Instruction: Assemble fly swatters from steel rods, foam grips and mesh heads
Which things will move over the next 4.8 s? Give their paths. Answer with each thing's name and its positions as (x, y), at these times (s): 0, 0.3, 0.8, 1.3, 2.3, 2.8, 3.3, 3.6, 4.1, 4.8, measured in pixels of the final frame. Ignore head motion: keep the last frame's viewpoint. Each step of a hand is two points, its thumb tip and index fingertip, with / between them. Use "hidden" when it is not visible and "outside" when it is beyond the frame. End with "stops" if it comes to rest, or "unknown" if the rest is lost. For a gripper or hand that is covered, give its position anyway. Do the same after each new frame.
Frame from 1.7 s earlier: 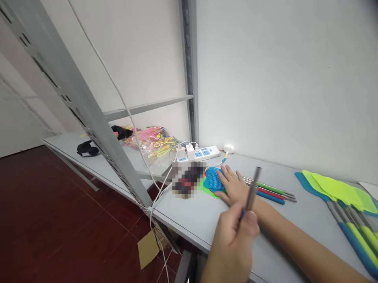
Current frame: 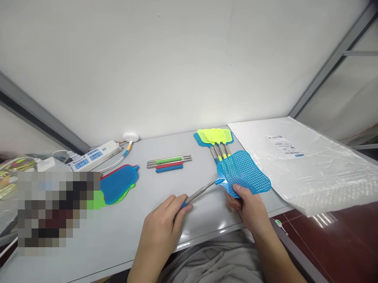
blue mesh swatter head: (243, 173) (241, 174) (245, 174) (249, 175) (260, 189) (288, 185) (320, 171) (333, 179) (375, 204) (324, 217)
steel rod with blue grip: (195, 196) (194, 198) (195, 200) (199, 206) (210, 218) (191, 206) (186, 203) (235, 219) (224, 217) (155, 232)
left hand: (188, 206)/(189, 201) (189, 208)/(189, 202) (188, 209)/(190, 203) (191, 215)/(194, 207) (202, 227)/(209, 218) (156, 214)/(165, 211) (115, 219)/(119, 212) (157, 220)/(168, 215) (138, 222)/(151, 219) (163, 230)/(184, 223)
right hand: (233, 184)/(240, 200) (232, 185)/(239, 200) (234, 185)/(237, 195) (231, 186)/(237, 202) (215, 202)/(215, 218) (240, 182)/(247, 205) (278, 169)/(280, 190) (222, 199)/(229, 216) (226, 199)/(239, 222) (180, 213)/(198, 233)

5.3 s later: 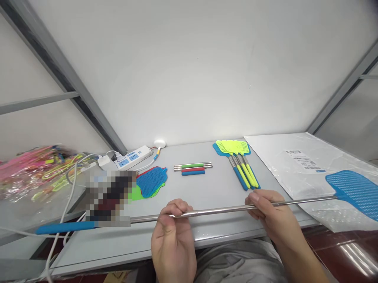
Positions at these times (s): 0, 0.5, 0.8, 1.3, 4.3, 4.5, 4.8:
blue mesh swatter head: (356, 191) outside (353, 184) (319, 200) hidden hidden hidden
steel rod with blue grip: (201, 212) (197, 207) (218, 203) (207, 203) hidden hidden (213, 211)
left hand: (160, 212)/(175, 215) (134, 216)/(153, 215) (179, 202)/(192, 196) (186, 200)/(199, 201) (171, 197)/(176, 186) (160, 199)/(166, 188) (89, 228)/(103, 209)
right hand: (249, 194)/(261, 216) (285, 176)/(298, 200) (261, 188)/(271, 207) (266, 187)/(271, 208) unknown

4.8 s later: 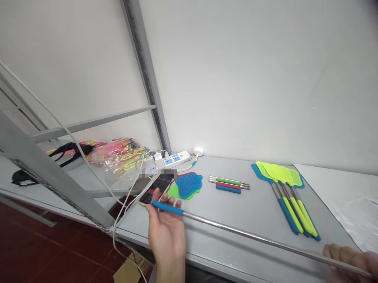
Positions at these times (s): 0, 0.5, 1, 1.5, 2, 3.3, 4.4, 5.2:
blue mesh swatter head: hidden hidden hidden outside (369, 208) (352, 218) hidden (284, 165)
steel rod with blue grip: (254, 237) (275, 234) (291, 212) (240, 202) (242, 203) (249, 212) hidden (307, 195)
left hand: (150, 203)/(159, 192) (176, 203)/(182, 201) (185, 208)/(191, 204) (171, 199)/(176, 193) (168, 198)/(169, 194) (176, 195)/(184, 193) (261, 234)/(261, 228) (221, 210)/(219, 202)

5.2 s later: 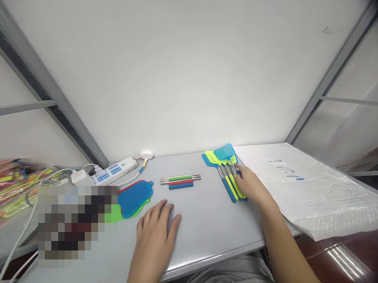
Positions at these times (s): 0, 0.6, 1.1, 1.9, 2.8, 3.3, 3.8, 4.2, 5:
steel rod with blue grip: (237, 173) (236, 174) (237, 175) (242, 190) stops
steel rod: hidden hidden hidden (182, 180) (183, 177) (179, 170) (201, 161) (220, 146) (219, 147)
blue foam grip: (181, 186) (181, 186) (181, 186) (181, 186) (181, 186) (187, 187) (193, 195) (178, 169) (188, 184)
red foam grip: (181, 182) (181, 182) (181, 182) (181, 182) (181, 182) (181, 182) (187, 183) (182, 187) (191, 187)
green foam grip: (180, 178) (180, 178) (180, 178) (180, 178) (180, 178) (180, 178) (179, 179) (186, 177) (195, 187)
steel rod: hidden hidden hidden (180, 183) (180, 183) (180, 183) (179, 183) (185, 180) (194, 179)
steel rod: hidden hidden hidden hidden (180, 181) (180, 181) (179, 181) (187, 175) (189, 175)
left hand: (174, 216)/(173, 207) (175, 216)/(173, 206) (175, 216)/(174, 207) (176, 220)/(176, 212) (194, 209)/(189, 194) (190, 199)/(186, 193) (192, 194)/(191, 195) (184, 174)/(179, 174) (189, 189)/(184, 192)
right hand: (239, 173)/(234, 165) (236, 177)/(234, 171) (238, 178)/(235, 172) (188, 194)/(188, 193) (189, 174)/(188, 176) (192, 166)/(193, 168) (213, 160)/(214, 162) (230, 152)/(229, 151) (230, 155)/(228, 153)

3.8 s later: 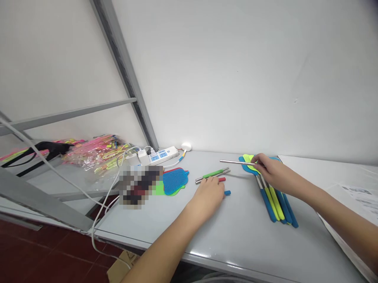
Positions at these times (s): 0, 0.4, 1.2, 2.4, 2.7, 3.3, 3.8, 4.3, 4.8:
steel rod: (239, 162) (266, 150) (265, 151) (249, 160) (248, 161) (254, 174) (249, 178) (256, 184) (255, 187)
blue foam grip: (224, 193) (213, 164) (221, 181) (213, 175) (218, 175) (236, 184) (225, 176) (236, 183) (244, 188)
green foam grip: (213, 174) (219, 173) (227, 186) (223, 188) stops
steel rod: (213, 178) (218, 176) (226, 178) (223, 182) stops
steel rod: (212, 175) (220, 172) (221, 172) (223, 178) stops
left hand: (224, 192)/(223, 193) (219, 170)/(213, 169) (222, 187)/(217, 188) (216, 187)/(214, 183) (222, 187)/(220, 182) (245, 189)/(234, 189) (232, 180)/(222, 180) (242, 188)/(230, 186) (247, 192)/(235, 189)
right hand: (254, 164)/(255, 166) (279, 160)/(277, 158) (279, 164)/(276, 160) (267, 170)/(263, 167) (265, 171)/(262, 168) (262, 177)/(270, 180) (260, 179)/(269, 183) (256, 186)/(264, 185) (254, 190)/(262, 193)

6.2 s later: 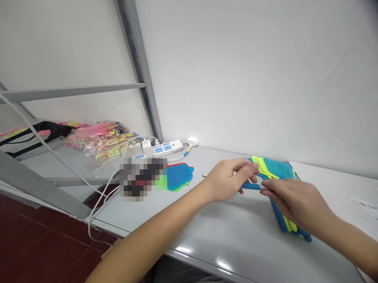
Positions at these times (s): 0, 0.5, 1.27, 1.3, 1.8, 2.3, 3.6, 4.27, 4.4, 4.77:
steel rod: (263, 188) (160, 164) (164, 175) (164, 175) (171, 178) (237, 218) (246, 235) (245, 234) (245, 236) (246, 243)
blue foam grip: (249, 186) (154, 183) (160, 192) (160, 191) (164, 195) (212, 232) (220, 237) (219, 237) (222, 238) (228, 246)
blue mesh swatter head: (179, 176) (179, 176) (180, 178) (180, 178) (206, 171) hidden (316, 231) (312, 232) (309, 233) (329, 245)
left hand: (259, 165)/(261, 180) (158, 182)/(162, 193) (160, 190)/(166, 198) (160, 190)/(166, 198) (164, 193)/(169, 201) (226, 228)/(220, 243) (228, 241)/(232, 240) (230, 243)/(231, 244) (229, 245)/(232, 243) (229, 252)/(234, 242)
right hand: (263, 191)/(265, 192) (191, 171)/(190, 155) (176, 186)/(176, 168) (176, 185)/(177, 169) (209, 169)/(210, 171) unknown

